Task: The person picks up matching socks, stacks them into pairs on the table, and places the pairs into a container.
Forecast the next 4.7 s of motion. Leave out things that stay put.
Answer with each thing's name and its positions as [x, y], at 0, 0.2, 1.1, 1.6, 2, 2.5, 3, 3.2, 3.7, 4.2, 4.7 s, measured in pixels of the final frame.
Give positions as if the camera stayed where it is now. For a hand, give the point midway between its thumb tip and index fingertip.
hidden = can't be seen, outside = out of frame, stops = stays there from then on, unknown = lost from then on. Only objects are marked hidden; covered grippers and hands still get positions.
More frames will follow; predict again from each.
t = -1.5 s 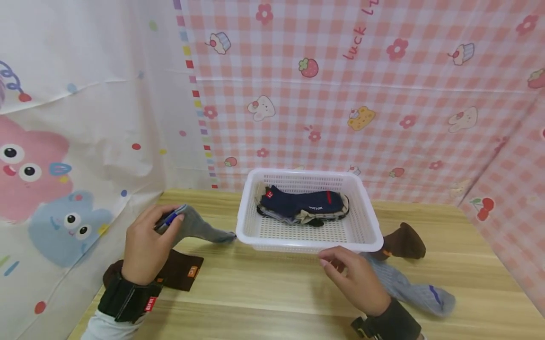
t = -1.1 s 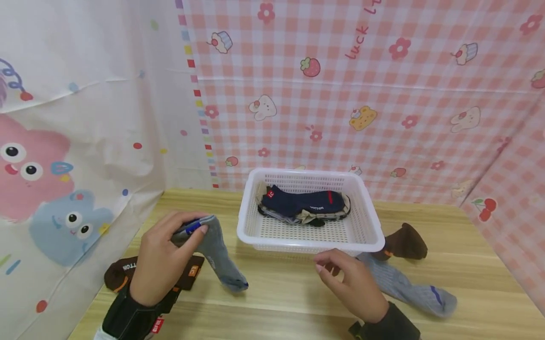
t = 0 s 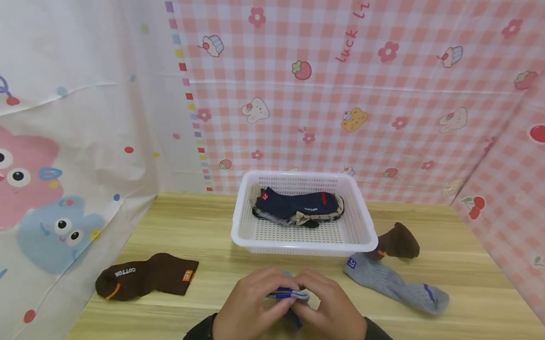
gray sock with blue stripe: [290, 300] [285, 301] [244, 274] [235, 265] [251, 281] [270, 312] [268, 313] [260, 317] [271, 312] [280, 313] [267, 314]
left hand: [295, 289] [294, 288] [248, 251] [231, 236] [232, 248] [242, 278] [245, 280] [256, 295] [252, 302] [258, 297] [266, 276]
right hand: [285, 291] [285, 291] [284, 287] [289, 280] [305, 265] [313, 283] [298, 284] [273, 302] [297, 307] [312, 291] [372, 266]

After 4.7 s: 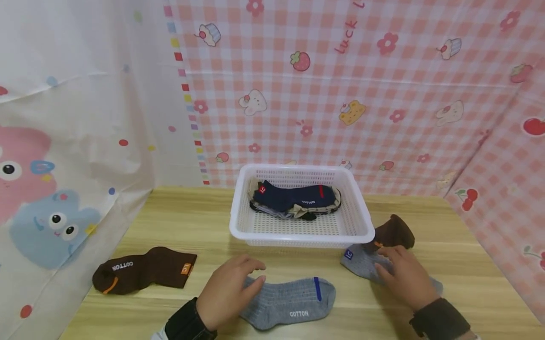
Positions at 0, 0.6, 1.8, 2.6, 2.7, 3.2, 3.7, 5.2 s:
gray sock with blue stripe: [368, 264] [378, 266] hidden [274, 272] [277, 272] [275, 268] [275, 284] [253, 256]
left hand: [265, 269] [271, 262] [277, 268] [261, 267] [259, 266] [247, 248] [266, 259] [226, 230]
right hand: [369, 258] [388, 276] [347, 264] [292, 263] [293, 261] [288, 263] [276, 266] [285, 263]

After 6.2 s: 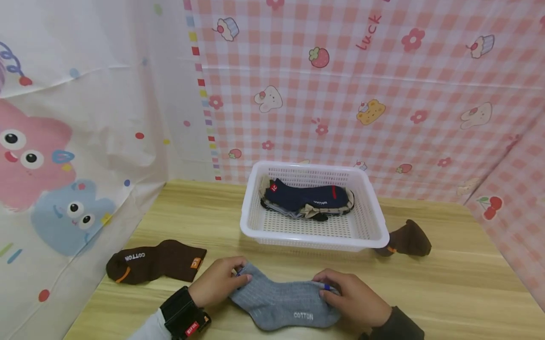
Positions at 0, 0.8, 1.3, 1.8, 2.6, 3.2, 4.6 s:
gray sock with blue stripe: [282, 302] [274, 304] [272, 302] [285, 301] [287, 301] [282, 310] [297, 218]
left hand: [252, 271] [260, 281] [259, 290] [258, 291] [253, 273] [249, 285] [260, 192]
right hand: [311, 282] [281, 289] [279, 295] [311, 296] [319, 277] [321, 291] [344, 207]

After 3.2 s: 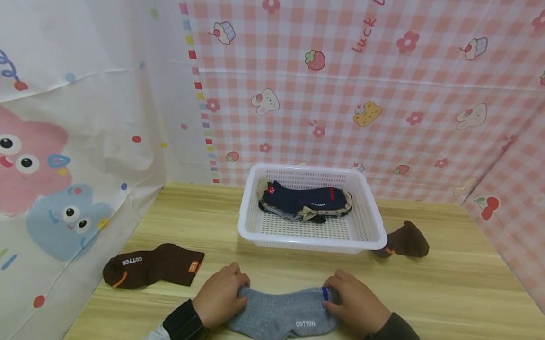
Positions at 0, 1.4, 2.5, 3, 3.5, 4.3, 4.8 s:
gray sock with blue stripe: [280, 313] [295, 220] [305, 192] [307, 196] [307, 197] stops
left hand: [247, 288] [258, 194] [277, 175] [281, 183] [287, 201] [288, 178] [248, 175]
right hand: [320, 293] [342, 208] [334, 176] [327, 181] [316, 198] [317, 187] [308, 186]

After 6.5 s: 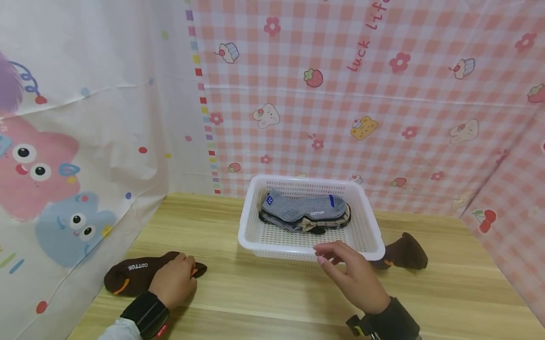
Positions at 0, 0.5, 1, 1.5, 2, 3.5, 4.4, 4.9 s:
brown sock with orange stripe: [147, 272] [194, 257] [215, 250] hidden [330, 267] [278, 306] [284, 307] [290, 308]
left hand: [194, 271] [199, 256] [215, 240] [260, 233] [297, 231] [241, 284] [266, 305] [270, 290]
right hand: [312, 250] [309, 253] [305, 258] [289, 269] [287, 268] [309, 308] [309, 301] [323, 285]

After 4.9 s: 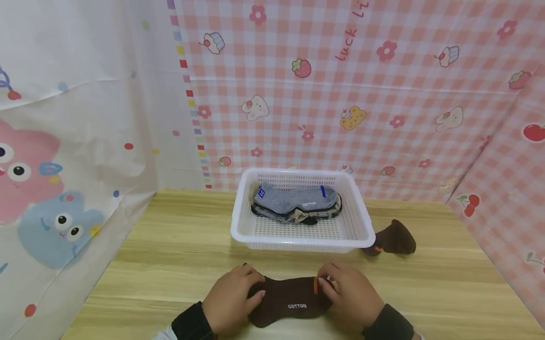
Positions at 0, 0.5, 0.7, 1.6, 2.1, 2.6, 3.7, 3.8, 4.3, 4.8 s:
brown sock with orange stripe: [393, 238] [393, 238] [393, 238] [395, 239] [397, 237] [399, 255] [251, 315] [270, 339] [311, 308] [273, 317]
left hand: [264, 283] [262, 261] [261, 257] [261, 257] [260, 256] [260, 257] [252, 247] [251, 246] [251, 254] [243, 286]
right hand: [316, 275] [400, 234] [411, 241] [418, 232] [420, 215] [409, 216] [241, 296] [233, 306] [228, 321] [303, 278]

